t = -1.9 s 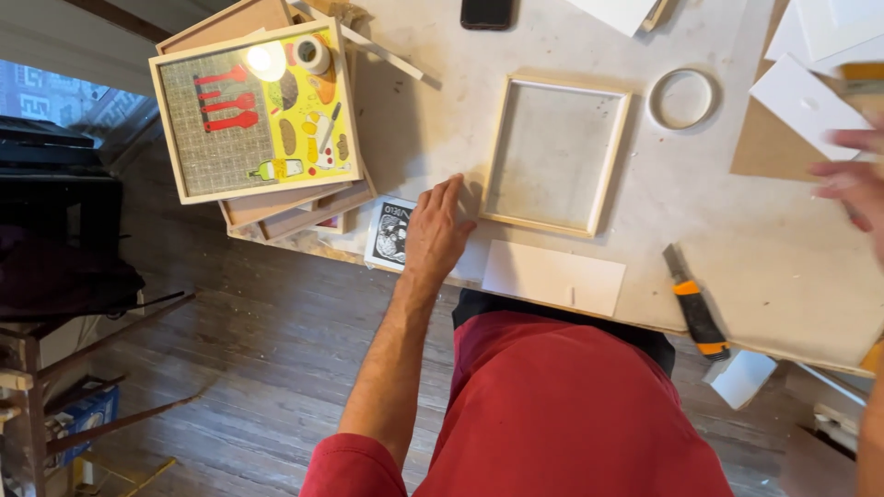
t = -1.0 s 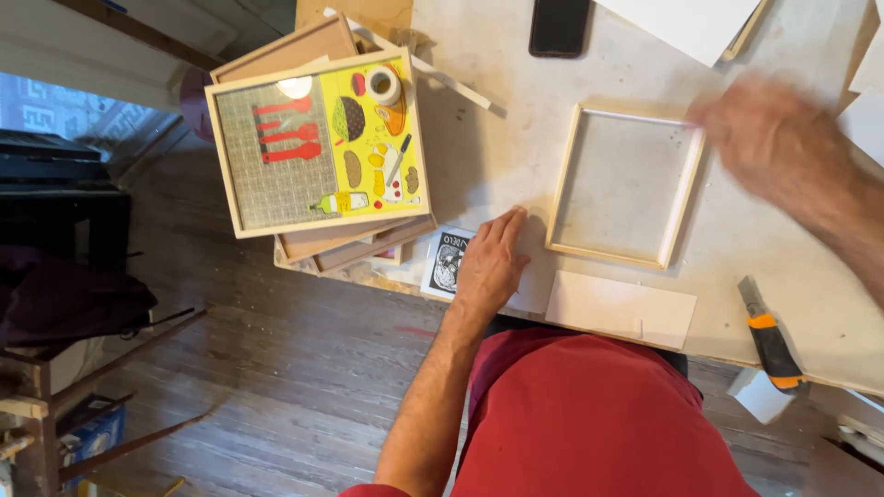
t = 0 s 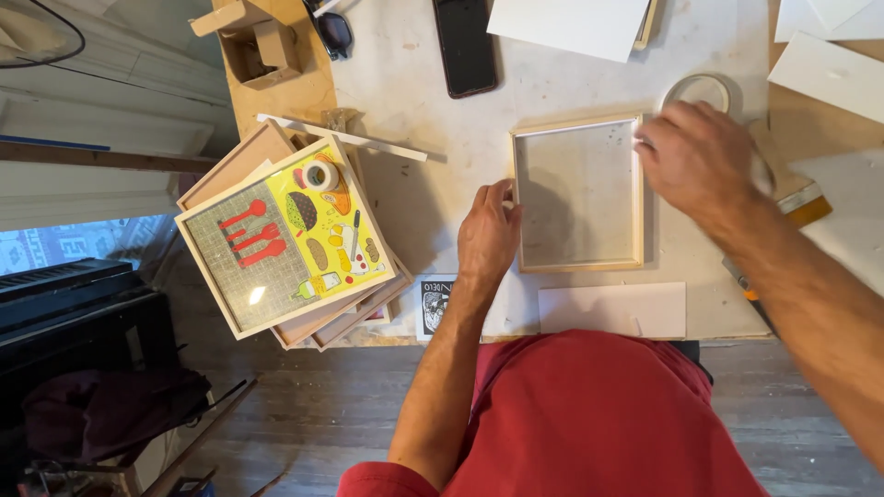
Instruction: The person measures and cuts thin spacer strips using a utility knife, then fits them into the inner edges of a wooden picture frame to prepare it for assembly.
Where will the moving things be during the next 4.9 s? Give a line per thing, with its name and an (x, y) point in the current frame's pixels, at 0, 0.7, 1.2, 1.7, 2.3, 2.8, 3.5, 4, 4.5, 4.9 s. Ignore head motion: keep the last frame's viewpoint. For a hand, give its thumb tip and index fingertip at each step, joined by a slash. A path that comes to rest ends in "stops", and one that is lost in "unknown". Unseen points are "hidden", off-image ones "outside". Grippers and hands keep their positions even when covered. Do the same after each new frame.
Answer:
thin white spacer strip: (576, 127) (586, 126) (594, 124) (604, 125) (598, 105) (596, 129) (605, 190) (616, 192) (583, 192) (587, 142)
left hand: (514, 210)/(509, 185) (542, 140)/(553, 132) (553, 137)/(562, 147) (573, 125)/(576, 137) (571, 99)/(570, 108) (601, 143)/(590, 140) (527, 196)/(527, 182) (519, 205)/(519, 195) (516, 193)/(515, 186) (515, 168)/(500, 147)
right hand: (646, 142)/(647, 137) (626, 132)/(631, 127) (631, 129)/(635, 130) (635, 127)/(638, 127) (671, 151)/(670, 147) (609, 206)/(606, 186) (686, 182)/(683, 189) (677, 185)/(680, 179) (645, 193)/(645, 183) (638, 148)/(639, 143)

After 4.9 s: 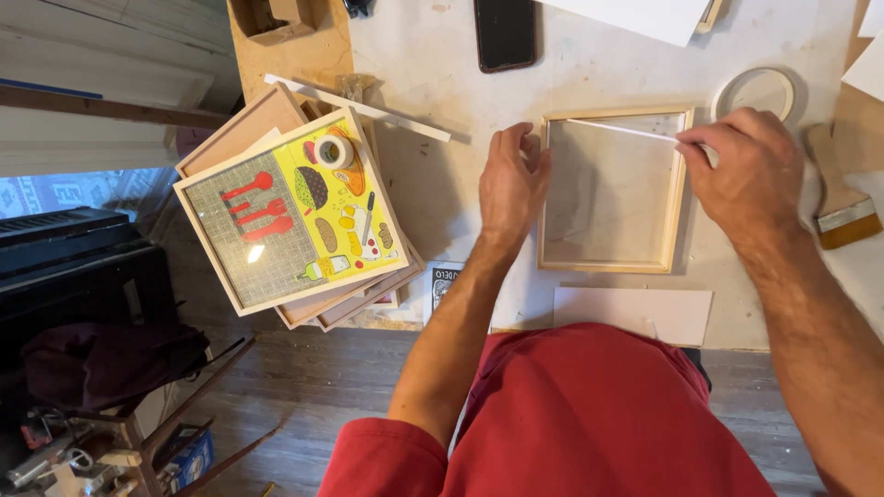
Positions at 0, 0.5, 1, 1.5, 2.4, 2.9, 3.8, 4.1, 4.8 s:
light wooden picture frame with glass: (613, 191) (611, 190) (616, 186) (601, 192) (604, 188) (636, 197) (645, 182) (620, 193) (613, 188)
thin white spacer strip: (626, 131) (612, 115) (644, 111) (575, 118) (614, 120) stops
thin white spacer strip: hidden hidden hidden hidden hidden (616, 286) (616, 286) (616, 286) (583, 272)
left hand: (545, 156)/(530, 130) (541, 157)/(539, 141) (626, 129)/(628, 94) (668, 112)/(676, 108) (536, 252)/(533, 226) (542, 279)/(537, 250) (538, 285)/(539, 254) (542, 268)/(539, 235) (538, 258)/(529, 229)
right hand: (683, 143)/(685, 138) (664, 110)/(671, 109) (685, 125)/(703, 107) (675, 119)/(695, 114) (666, 266)/(672, 235) (694, 293)/(714, 265) (694, 301)/(713, 266) (674, 279)/(683, 242) (611, 253)/(618, 251)

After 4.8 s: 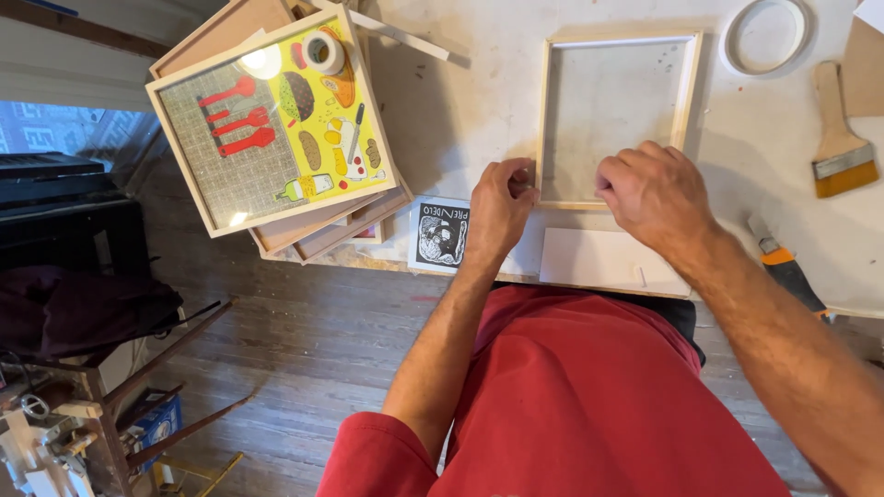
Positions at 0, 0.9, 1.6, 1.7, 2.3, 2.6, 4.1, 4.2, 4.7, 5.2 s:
thin white spacer strip: (580, 203) (556, 197) (661, 186) (712, 181) (699, 196) (669, 202) (627, 203) (630, 206) (631, 214) (632, 187)
left hand: (533, 194)/(526, 164) (534, 193)/(542, 191) (526, 189)/(544, 183) (554, 192)/(565, 179) (610, 213)/(618, 206) (581, 208)/(581, 192) (552, 208)/(548, 200) (552, 208)/(548, 200) (549, 205)/(546, 196) (545, 199)/(547, 191)
right hand: (608, 191)/(616, 188) (589, 195)/(593, 195) (662, 208)/(665, 187) (708, 184)/(728, 150) (768, 180)/(761, 177) (746, 204)/(748, 188) (710, 205)/(722, 197) (712, 210)/(722, 205) (703, 221)/(717, 213) (711, 187)/(718, 184)

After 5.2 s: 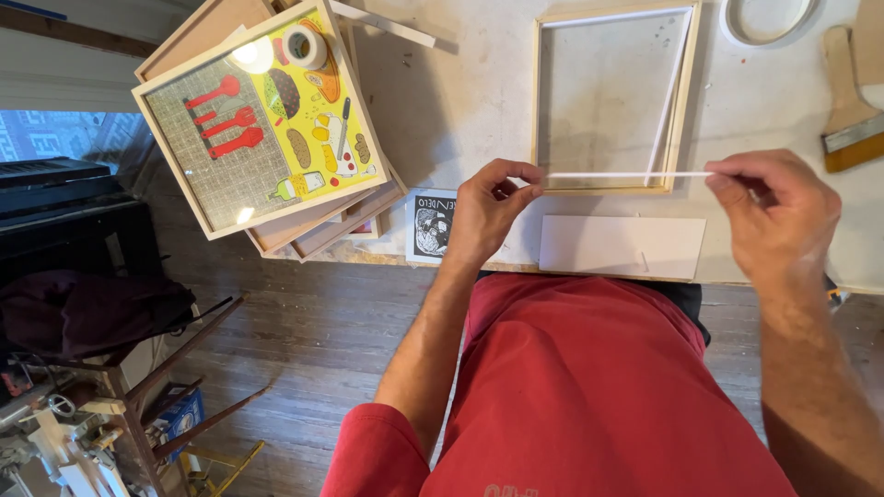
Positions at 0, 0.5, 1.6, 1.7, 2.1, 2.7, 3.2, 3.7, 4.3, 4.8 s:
light wooden picture frame with glass: (613, 102) (615, 96) (603, 102) (604, 104) (603, 105) (609, 99) (648, 88) (711, 106) (681, 109) (633, 89)
thin white spacer strip: (626, 174) (605, 179) (623, 184) (561, 188) (556, 189) (598, 183) hidden hidden hidden hidden
left hand: (537, 190)/(538, 182) (536, 195)/(532, 168) (604, 195)/(617, 184) (623, 193)/(645, 182) (638, 185)/(659, 167) (537, 184)/(525, 161) (626, 207)/(607, 171) (638, 271)/(620, 221) (551, 201)/(563, 171) (538, 187)/(538, 155)
right hand: (708, 171)/(716, 167) (665, 172)/(661, 167) (676, 174)/(661, 168) (681, 172)/(666, 167) (681, 163)/(671, 166) (674, 190)/(675, 166) (677, 191)/(673, 174) (700, 190)/(702, 166) (682, 264)/(726, 230) (696, 205)/(704, 175)

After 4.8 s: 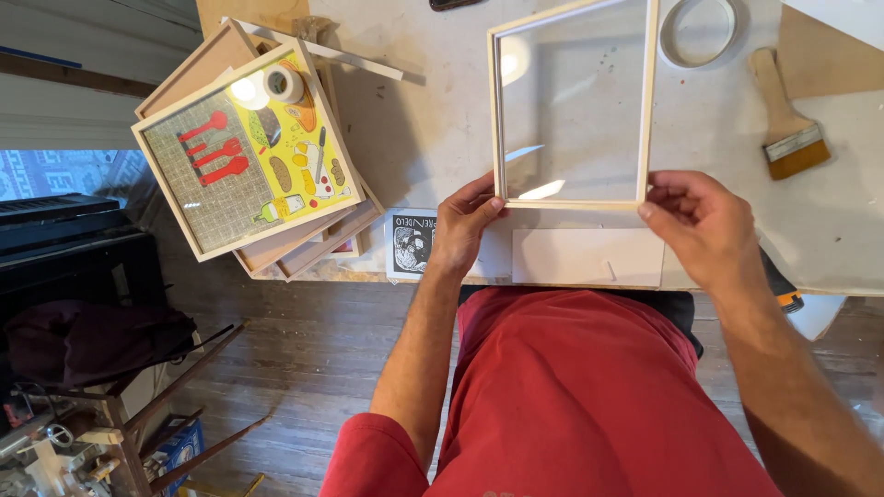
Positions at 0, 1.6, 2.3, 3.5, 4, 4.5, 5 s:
light wooden picture frame with glass: (575, 108) (582, 74) (579, 112) (589, 111) (583, 97) (577, 100) (576, 72)
wide wooden-handled paintbrush: (785, 117) (860, 80) hidden (616, 127) (668, 216) (829, 187) (831, 178)
left hand: (502, 201)/(502, 172) outside (598, 47)/(601, 43) (599, 38)/(605, 37) outside (551, 9)/(568, 16) outside
right hand: (641, 211)/(648, 182) (821, 76)/(814, 51) (548, 232)/(538, 210) (583, 201)/(585, 182) (657, 209)/(660, 203) (883, 146)/(847, 195) outside

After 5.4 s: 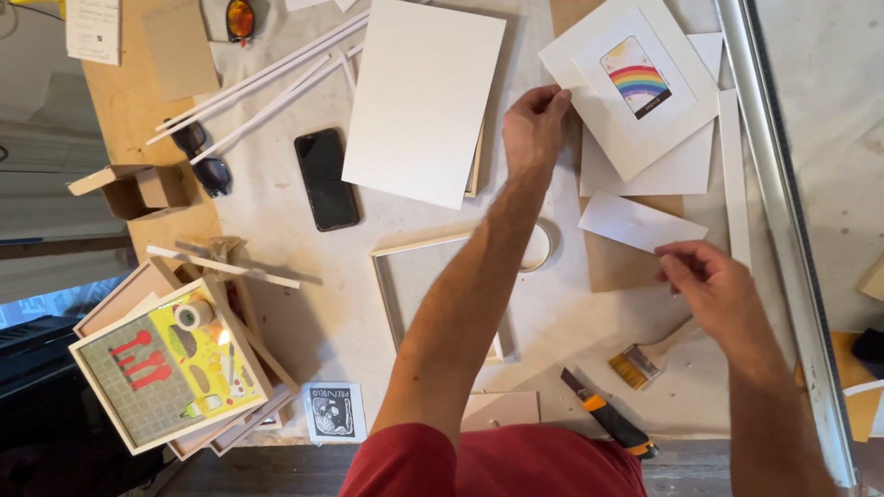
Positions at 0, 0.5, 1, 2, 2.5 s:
rainbow print on white mat board: (633, 79) (531, 202) (453, 326) (527, 350) (448, 322)
left hand: (563, 95)/(565, 94) (442, 206)/(449, 201) (362, 357)/(371, 346) (356, 371)/(376, 358) (363, 400)/(367, 358)
right hand: (667, 263)/(658, 255) (672, 274)/(659, 263) (499, 333)/(499, 329) (493, 441)/(481, 397) (497, 368)/(501, 352)

